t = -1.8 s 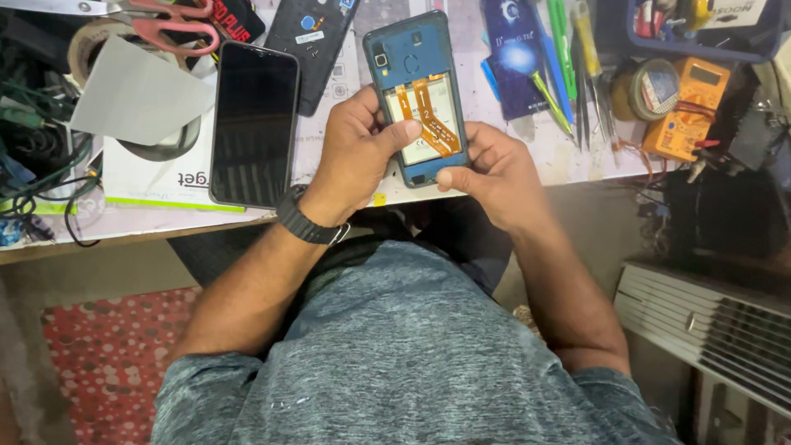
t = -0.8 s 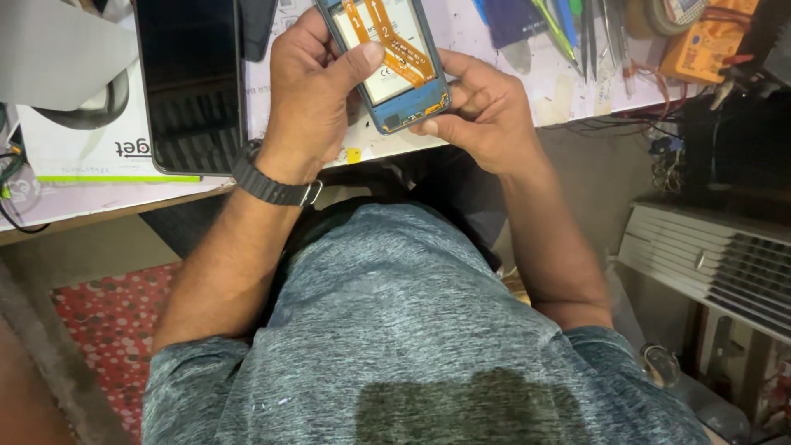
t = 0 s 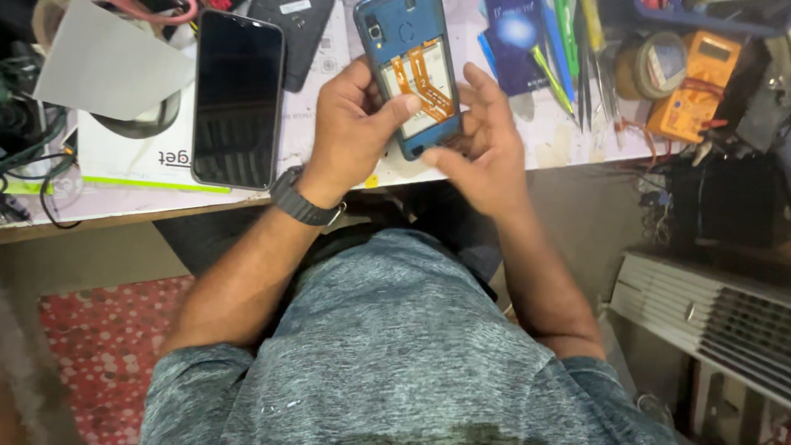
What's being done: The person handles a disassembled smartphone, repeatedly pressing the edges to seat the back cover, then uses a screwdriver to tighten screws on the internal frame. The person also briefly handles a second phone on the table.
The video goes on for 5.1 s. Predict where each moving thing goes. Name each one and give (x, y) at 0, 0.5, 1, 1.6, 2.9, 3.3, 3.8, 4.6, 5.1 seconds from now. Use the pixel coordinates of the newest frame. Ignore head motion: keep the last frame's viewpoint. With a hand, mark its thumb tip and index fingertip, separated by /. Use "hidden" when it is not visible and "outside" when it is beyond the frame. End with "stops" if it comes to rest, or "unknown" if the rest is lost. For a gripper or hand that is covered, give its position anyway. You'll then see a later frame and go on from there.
blue smartphone with exposed battery: (410, 72) (436, 70) (433, 80) (431, 78) (431, 84) (434, 92) (433, 95) (419, 88) (445, 143)
left hand: (414, 100)/(411, 66) (415, 87)/(399, 89) (418, 92)/(399, 95) (419, 92)/(400, 93) (414, 96)/(394, 92) (413, 93)/(394, 86) (412, 94)/(391, 86) (412, 95)/(396, 86) (409, 111)/(412, 58)
right hand: (427, 152)/(470, 63) (490, 151)/(437, 85) (478, 160)/(435, 104) (480, 155)/(426, 101) (439, 156)/(442, 75) (449, 161)/(448, 82) (446, 163)/(454, 81) (446, 154)/(455, 83) (461, 175)/(457, 134)

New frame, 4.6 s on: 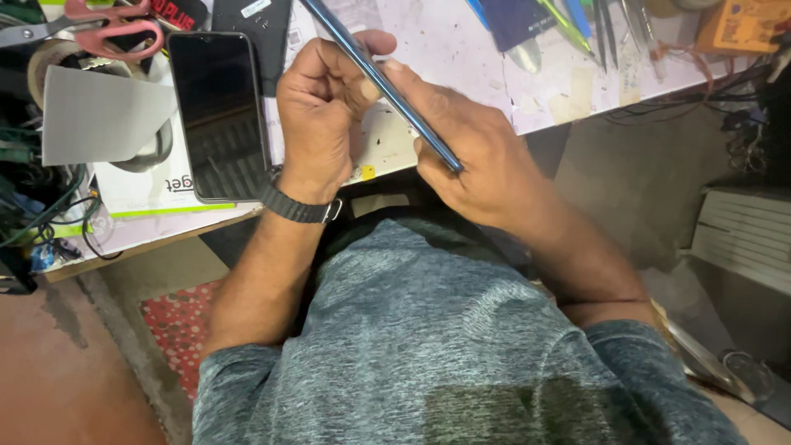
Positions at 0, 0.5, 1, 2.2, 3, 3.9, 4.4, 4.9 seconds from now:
blue smartphone with exposed battery: (377, 79) (422, 132) (421, 153) (423, 153) (411, 131) (408, 134) (407, 134) (415, 133)
left hand: (376, 86)/(358, 80) (346, 123)/(335, 63) (338, 126)/(359, 87) (337, 126)/(358, 100) (359, 127)/(363, 85) (356, 130)/(365, 102) (373, 135)/(364, 102) (381, 132)/(371, 107)
right hand: (424, 144)/(401, 72) (449, 162)/(431, 120) (444, 171)/(425, 127) (444, 180)/(429, 137) (452, 148)/(461, 137) (443, 153)/(456, 136) (441, 153)/(457, 136) (428, 157)/(448, 129)

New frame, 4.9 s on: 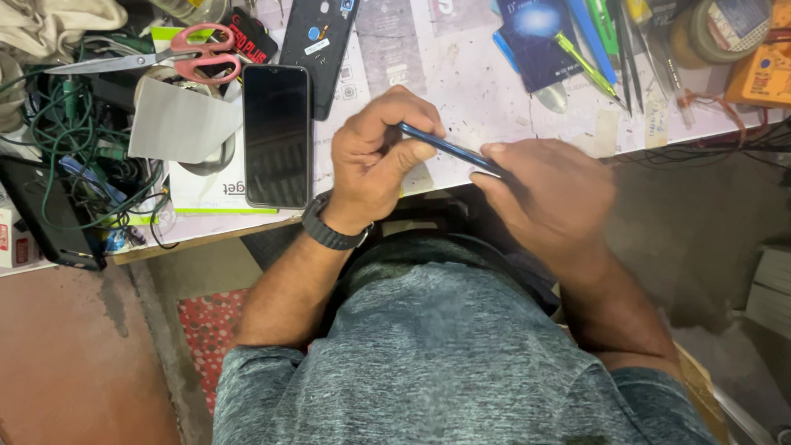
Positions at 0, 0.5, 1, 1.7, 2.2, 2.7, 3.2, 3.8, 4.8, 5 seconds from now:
blue smartphone with exposed battery: (465, 155) (460, 146) (462, 139) (455, 129) (464, 138) (473, 95) (426, 121) (428, 100) (429, 108) (429, 108)
small blue fingerprint sensor with flex cable: (313, 32) (313, 32) (313, 32) (313, 32) (313, 32) (313, 32) (313, 32) (320, 37) (355, 44) (369, 49)
black smartphone in a case: (277, 136) (277, 136) (277, 136) (277, 136) (277, 136) (277, 136) (277, 136) (277, 136) (298, 129) (310, 130)
left hand: (435, 151)/(429, 129) (440, 147)/(441, 128) (436, 142)/(446, 127) (401, 116)/(408, 98) (404, 95)/(400, 63) (440, 128)/(415, 88) (437, 127)/(415, 96) (426, 120)/(398, 77) (336, 176)/(290, 133) (338, 177)/(292, 135)
right hand: (474, 177)/(495, 152) (453, 158)/(474, 145) (445, 147)/(470, 141) (502, 157)/(510, 138) (525, 143)/(509, 159) (508, 152)/(517, 136) (440, 88)/(437, 56) (335, 27)/(326, 24) (367, 47)/(357, 36) (382, 54)/(378, 37)

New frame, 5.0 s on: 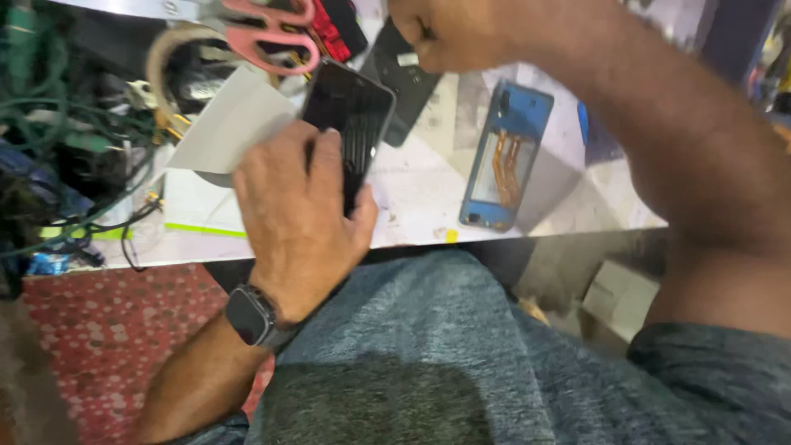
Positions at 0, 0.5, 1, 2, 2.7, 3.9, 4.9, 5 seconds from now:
blue smartphone with exposed battery: (507, 157) (507, 157) (481, 164) (456, 146) (471, 174) (472, 171) (467, 174) (466, 174)
small blue fingerprint sensor with flex cable: (414, 53) (454, 86) (493, 119) hidden (496, 155) (477, 161) (462, 171) (462, 172)
black smartphone in a case: (345, 130) (272, 139) stops
left hand: (362, 190)/(330, 133) (402, 190)/(390, 143) (451, 135)/(473, 96) (441, 122)/(411, 59) (444, 154)/(451, 95) (442, 167)/(467, 117) (443, 171)/(468, 141) (444, 171)/(470, 137)
right hand: (422, 61)/(421, 41) (501, 88)/(503, 77) (505, 120)/(506, 104) (482, 184)/(480, 178) (505, 161)/(507, 145) (486, 169)/(491, 158) (463, 183)/(474, 175) (463, 184)/(473, 176)

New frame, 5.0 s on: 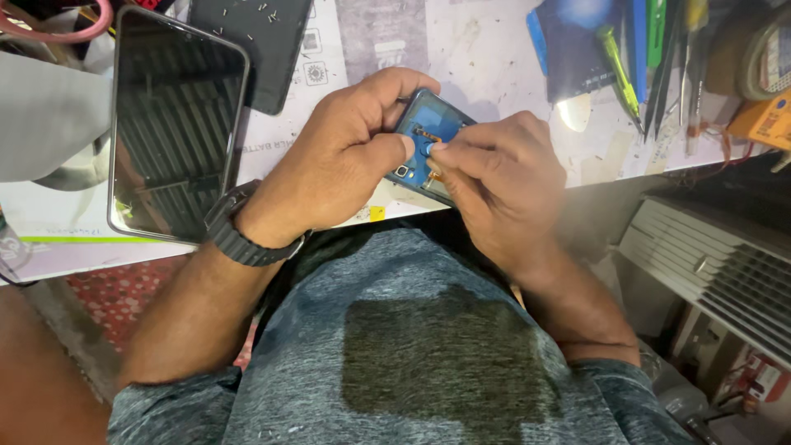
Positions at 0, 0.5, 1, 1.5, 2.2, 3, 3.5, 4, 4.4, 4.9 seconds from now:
blue smartphone with exposed battery: (430, 151) (433, 151) (444, 158) (433, 152) (429, 147) (429, 149) (430, 148) (451, 153) stops
left hand: (406, 146)/(438, 96) (407, 135)/(434, 95) (403, 130)/(430, 101) (392, 141)/(436, 100) (406, 127)/(431, 103) (401, 130)/(433, 99) (405, 129)/(433, 108) (405, 128)/(432, 103) (412, 127)/(441, 86) (401, 142)/(441, 99)
right hand: (432, 161)/(440, 153) (428, 162)/(431, 151) (430, 166)/(458, 124) (429, 160)/(437, 143) (422, 165)/(436, 139) (421, 172)/(435, 148) (416, 173)/(431, 150) (430, 170)/(475, 115) (428, 157)/(471, 91) (431, 160)/(466, 103)

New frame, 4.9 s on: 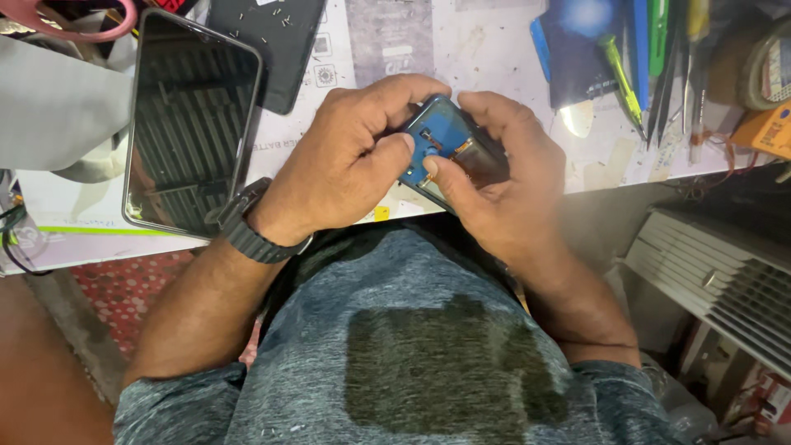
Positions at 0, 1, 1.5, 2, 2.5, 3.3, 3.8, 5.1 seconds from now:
small blue fingerprint sensor with flex cable: (430, 150) (426, 138) (439, 118) (443, 120) (443, 124) (445, 127) (444, 125) (440, 120)
left hand: (402, 144)/(442, 102) (416, 112)/(436, 85) (435, 130)/(441, 90) (435, 130)/(440, 96) (434, 133)/(444, 92) (422, 132)/(445, 89) (423, 130)/(444, 83) (430, 106)/(445, 88)
right hand: (431, 161)/(467, 106) (437, 125)/(439, 90) (456, 108)/(464, 96) (465, 101)/(470, 85) (464, 102)/(467, 85) (464, 98)/(470, 82) (472, 104)/(470, 79) (453, 150)/(447, 110)

